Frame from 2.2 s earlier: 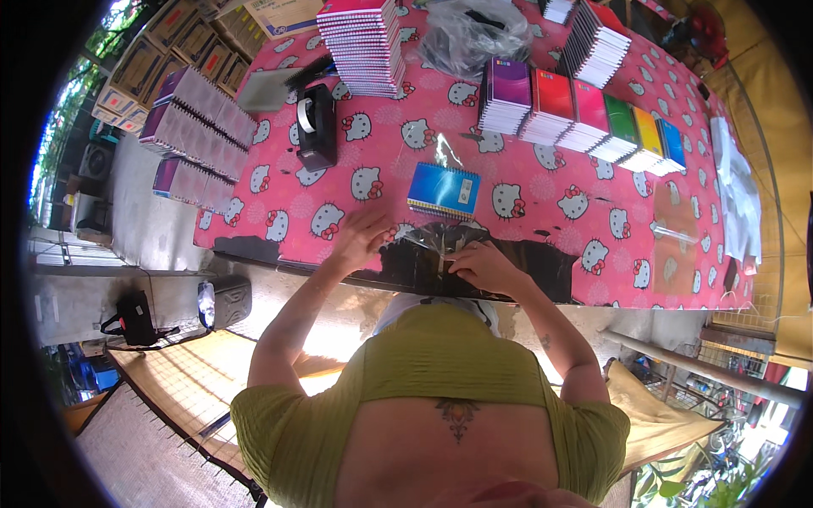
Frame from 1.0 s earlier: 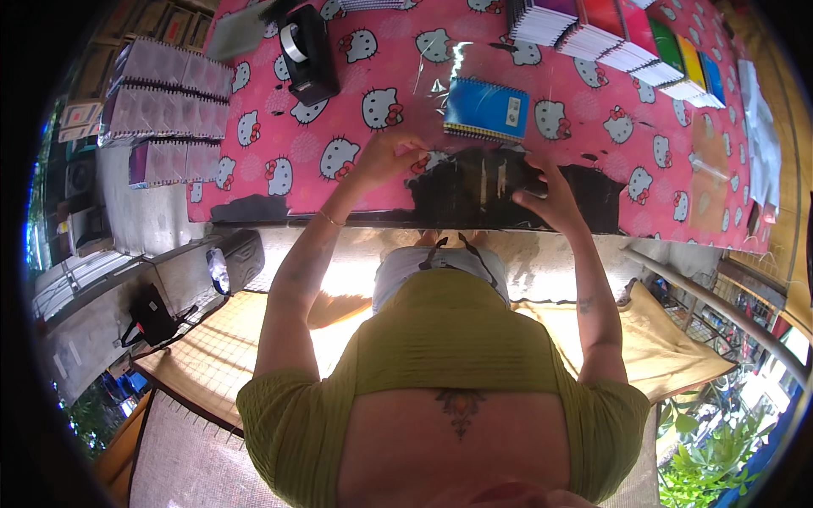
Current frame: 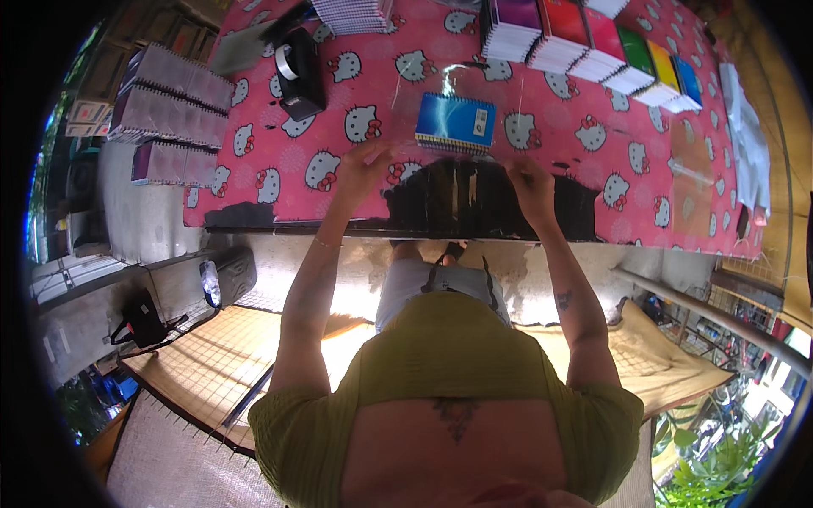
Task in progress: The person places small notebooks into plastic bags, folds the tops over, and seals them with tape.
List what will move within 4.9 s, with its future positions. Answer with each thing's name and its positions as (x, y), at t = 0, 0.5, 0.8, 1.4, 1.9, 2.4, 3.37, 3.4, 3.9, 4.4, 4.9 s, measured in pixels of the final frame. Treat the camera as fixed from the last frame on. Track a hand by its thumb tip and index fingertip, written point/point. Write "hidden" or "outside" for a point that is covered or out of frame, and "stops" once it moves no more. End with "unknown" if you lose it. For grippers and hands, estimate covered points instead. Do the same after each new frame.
bundle of small spiral notebooks with blue and purple covers: (456, 123) (456, 123) (456, 123) (456, 123) (457, 123) (458, 122) (456, 122) (456, 120) (458, 122) (457, 120) (440, 122)
clear plastic wrapper: (452, 124) (452, 106) (463, 103) (467, 117) (454, 122) (454, 122) (450, 120) (449, 118) (458, 121) (459, 117) (442, 117)
left hand: (391, 150)/(394, 146) (394, 110)/(395, 110) (460, 70)/(464, 60) (450, 113)/(458, 106) (450, 131)/(452, 119) (455, 131)/(460, 114) (290, 118)/(288, 118) (295, 113)/(292, 114) (455, 125)/(428, 124) (464, 138)/(460, 114) (304, 97)/(292, 91)
right hand: (508, 165)/(508, 158) (427, 169)/(437, 134) (429, 168)/(437, 136) (431, 161)/(435, 134) (480, 136)/(485, 117) (470, 150)/(469, 124) (468, 150)/(468, 125) (470, 149)/(471, 125) (464, 155)/(467, 129) (474, 104)/(473, 95) (473, 121)/(476, 89)

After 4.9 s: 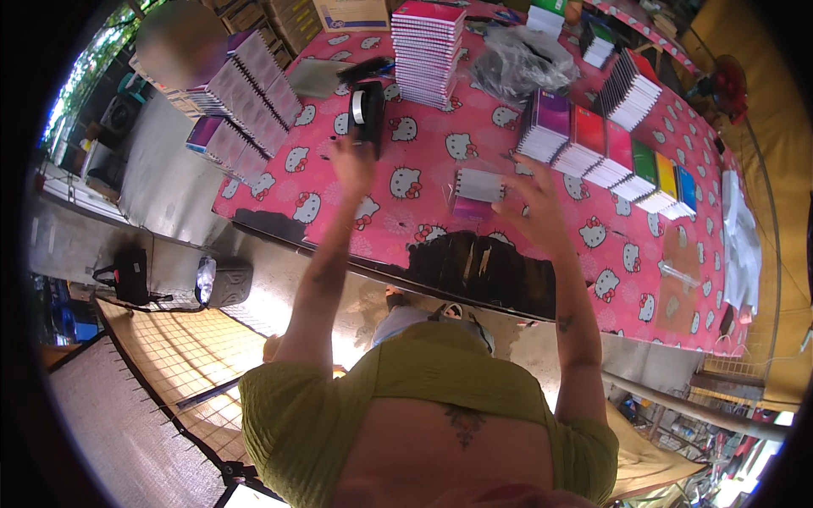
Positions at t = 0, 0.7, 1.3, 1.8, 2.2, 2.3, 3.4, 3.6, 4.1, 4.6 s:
left hand: (364, 142)/(356, 133) (414, 161)/(421, 155) (454, 170)/(464, 164) (491, 168)/(496, 141) (469, 188)/(479, 170) (467, 196)/(477, 180) (352, 140)/(352, 142) (343, 148)/(339, 149) (479, 166)/(470, 153) (493, 203)/(494, 161)
right hand: (501, 201)/(509, 175) (460, 194)/(470, 172) (501, 201)/(513, 174) (485, 203)/(488, 176) (487, 193)/(486, 167) (487, 198)/(485, 179) (489, 182)/(501, 166) (491, 184)/(504, 166) (485, 183)/(504, 161) (509, 199)/(515, 191)

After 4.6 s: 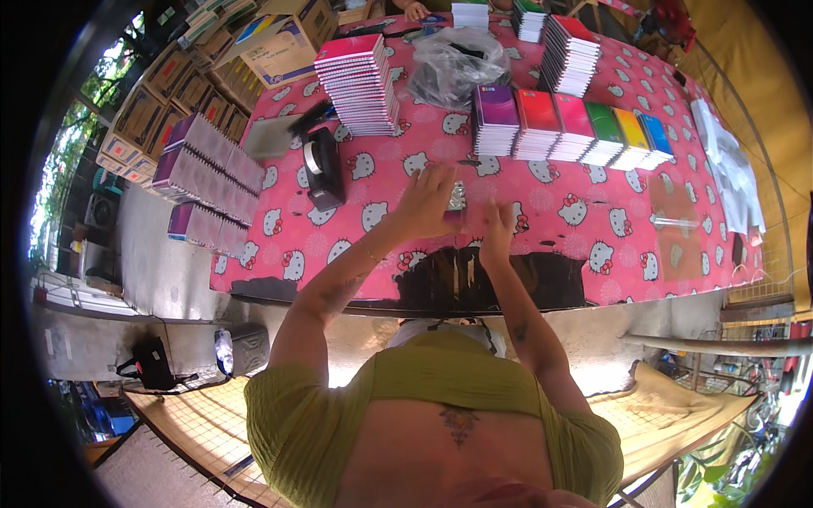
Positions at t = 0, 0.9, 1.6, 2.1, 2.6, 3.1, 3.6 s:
clear plastic wrapper: (453, 202) (439, 211) (438, 214) (444, 211) (446, 212) (445, 206) (441, 206)
left hand: (463, 214)/(451, 174) (320, 183)/(317, 179) (351, 202)/(353, 193) (417, 207)/(423, 200) (456, 202)/(461, 170) (441, 202)/(445, 190) (431, 198)/(434, 185)
right hand: (478, 205)/(483, 194) (446, 202)/(447, 189) (432, 229)/(436, 206) (458, 220)/(469, 189) (458, 242)/(447, 215) (458, 197)/(452, 184) (448, 192)/(444, 184)

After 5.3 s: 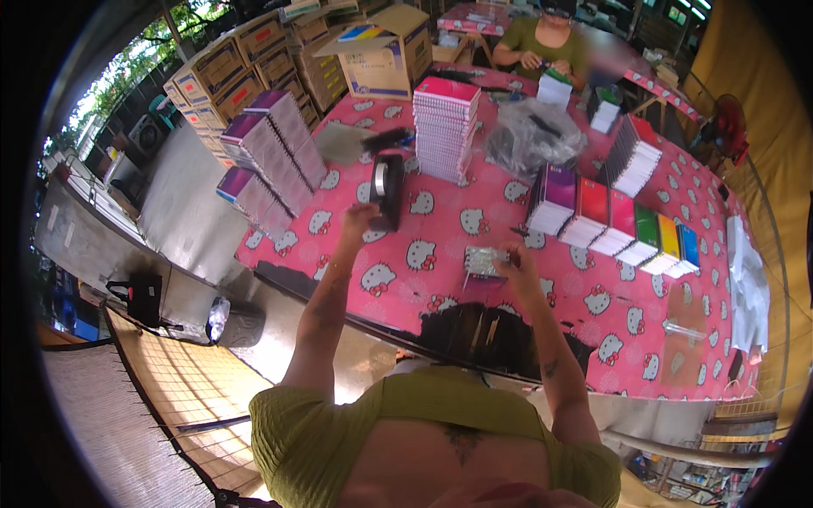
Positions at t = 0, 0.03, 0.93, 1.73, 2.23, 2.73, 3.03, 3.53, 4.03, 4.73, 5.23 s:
bundle of small spiral notebooks with blue and purple covers: (485, 268) (483, 266) (484, 267) (204, 182) (229, 187) (235, 175) stops
clear plastic wrapper: (485, 263) (483, 262) (483, 263) (209, 183) (226, 192) (223, 179) (223, 179) hidden hidden hidden hidden
stack of clear plastic sheets: (685, 333) (685, 333) (685, 333) (685, 333) (685, 333) (685, 333) (685, 333) (683, 353) (671, 367) (683, 349) (688, 349)
left hand: (378, 206)/(378, 207) (374, 207)/(373, 206) (483, 248)/(487, 243) (201, 185)/(212, 200) (204, 187)/(216, 196) (202, 215)/(204, 220) (296, 213)/(285, 211) (548, 250)/(554, 232) (530, 334)/(543, 323) (631, 326)/(638, 314) (670, 321)/(671, 314)
right hand: (495, 263)/(501, 250) (493, 263)/(499, 250) (496, 265)/(508, 241) (460, 298)/(460, 285) (462, 301)/(462, 289) (592, 320)/(606, 318) (664, 374)/(668, 397) (667, 390)/(666, 396) (660, 391)/(656, 399) (658, 369)/(671, 385) (661, 369)/(672, 389)

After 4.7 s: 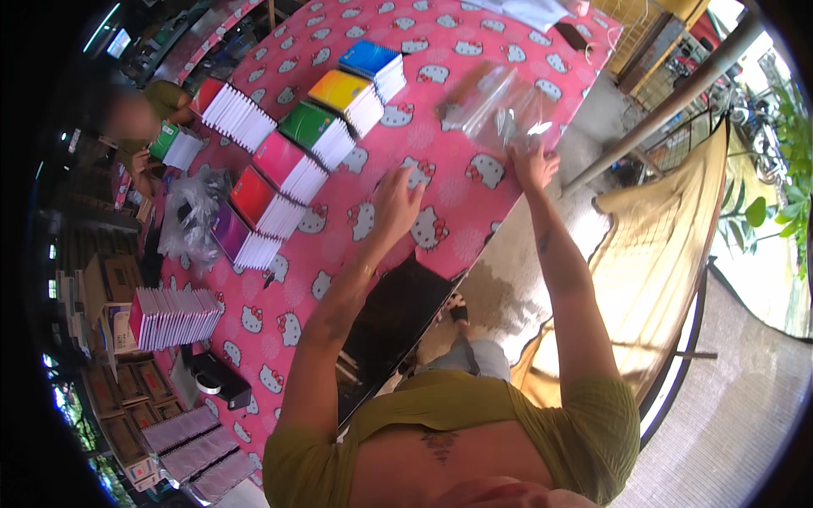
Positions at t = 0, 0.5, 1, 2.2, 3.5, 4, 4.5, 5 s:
stack of clear plastic sheets: (499, 109) (501, 104) (333, 306) (277, 350) stops
blue spiral notebooks: (370, 58) (370, 58) (370, 58) (355, 59) (380, 263) stops
red spiral notebooks: (250, 196) (250, 196) (250, 196) (250, 196) (250, 196) (378, 224) (370, 238) (370, 238)
pink spiral notebooks: (277, 157) (277, 157) (277, 157) (277, 157) (277, 157) (277, 157) (312, 177) (365, 219)
green spiral notebooks: (306, 123) (306, 123) (306, 123) (306, 123) (306, 123) (306, 123) (309, 115) (393, 224)
left hand: (420, 184)/(410, 166) (454, 113)/(448, 107) (262, 295)/(261, 287) (337, 231)/(300, 206) (339, 215)/(312, 206) (288, 218)/(289, 202) (327, 167)/(316, 165) (367, 255)/(365, 237)
right hand: (509, 146)/(539, 135) (510, 144)/(545, 136) (364, 252)/(352, 216) (390, 91)/(371, 61) (308, 167)/(289, 155) (407, 229)/(399, 223) (330, 145)/(314, 130) (411, 188)/(396, 186)

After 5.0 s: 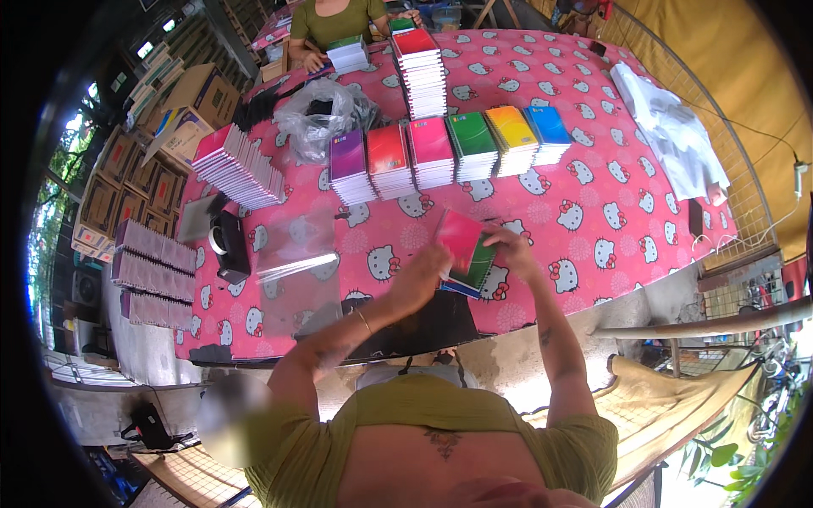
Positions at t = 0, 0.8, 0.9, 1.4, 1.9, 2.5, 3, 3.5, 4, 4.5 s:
blue spiral notebooks: (460, 288) (460, 288) (460, 288) (460, 288) (445, 288) (464, 291) hidden hidden hidden (358, 301)
pink spiral notebooks: (459, 239) (480, 248) (484, 248) (468, 251) hidden hidden hidden hidden hidden hidden
green spiral notebooks: (478, 260) (505, 263) (505, 263) (505, 263) hidden hidden hidden hidden hidden hidden
yellow spiral notebooks: (511, 126) (511, 126) (516, 126) (496, 222) (460, 250) (438, 270) (432, 271) (400, 273) (398, 289) hidden
purple spiral notebooks: (347, 154) (347, 154) (347, 154) (347, 154) (347, 154) (462, 264) (456, 258) (430, 270) (420, 264) (404, 236)
left hand: (438, 264)/(449, 252) (477, 269)/(480, 250) (491, 262)/(491, 238) (469, 240)/(455, 216) (361, 179)/(340, 173) (467, 225)/(476, 210) (425, 266)/(422, 236) (416, 270)/(409, 245) (389, 285)/(411, 272) (404, 270)/(387, 228)
right hand: (503, 243)/(494, 233) (512, 139)/(536, 135) (512, 138)/(537, 135) (507, 235)/(515, 232) (471, 256)/(494, 239) (495, 241)/(501, 238) (450, 250)/(466, 239) (424, 269)/(437, 237) (415, 245)/(408, 248) (402, 270)/(423, 218)

